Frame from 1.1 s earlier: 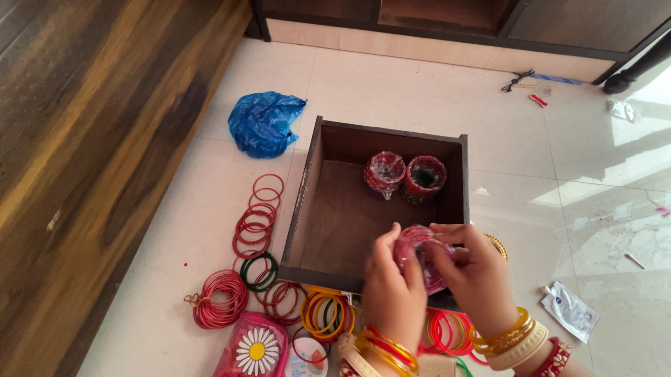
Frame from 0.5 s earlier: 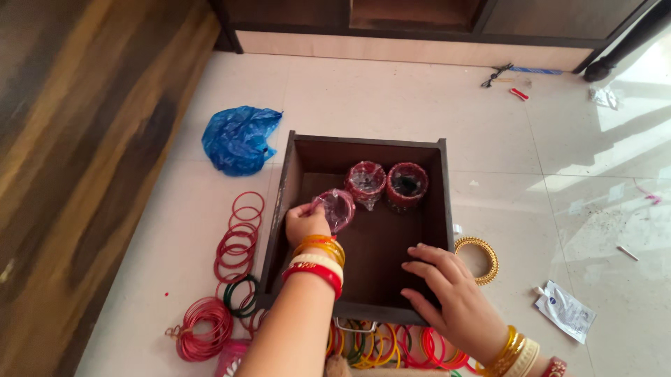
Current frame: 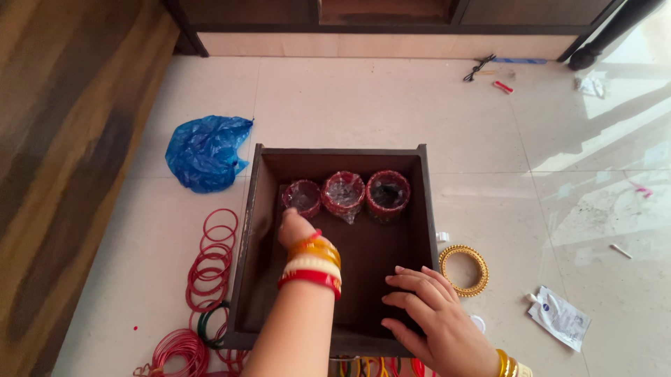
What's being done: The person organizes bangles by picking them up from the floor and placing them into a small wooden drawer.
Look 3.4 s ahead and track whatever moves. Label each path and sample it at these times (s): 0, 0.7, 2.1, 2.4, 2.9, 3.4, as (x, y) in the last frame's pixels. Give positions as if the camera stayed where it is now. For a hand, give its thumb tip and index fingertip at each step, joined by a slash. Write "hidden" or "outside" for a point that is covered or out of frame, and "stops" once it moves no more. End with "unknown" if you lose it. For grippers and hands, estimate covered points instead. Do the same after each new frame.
left hand: (289, 207)/(301, 217) (284, 197)/(272, 206) (291, 189)/(340, 203) (271, 191)/(307, 224) outside outside
right hand: (387, 325)/(388, 302) (386, 326)/(388, 314) (390, 327)/(387, 319) (392, 330)/(386, 319) (400, 339)/(402, 310) outside

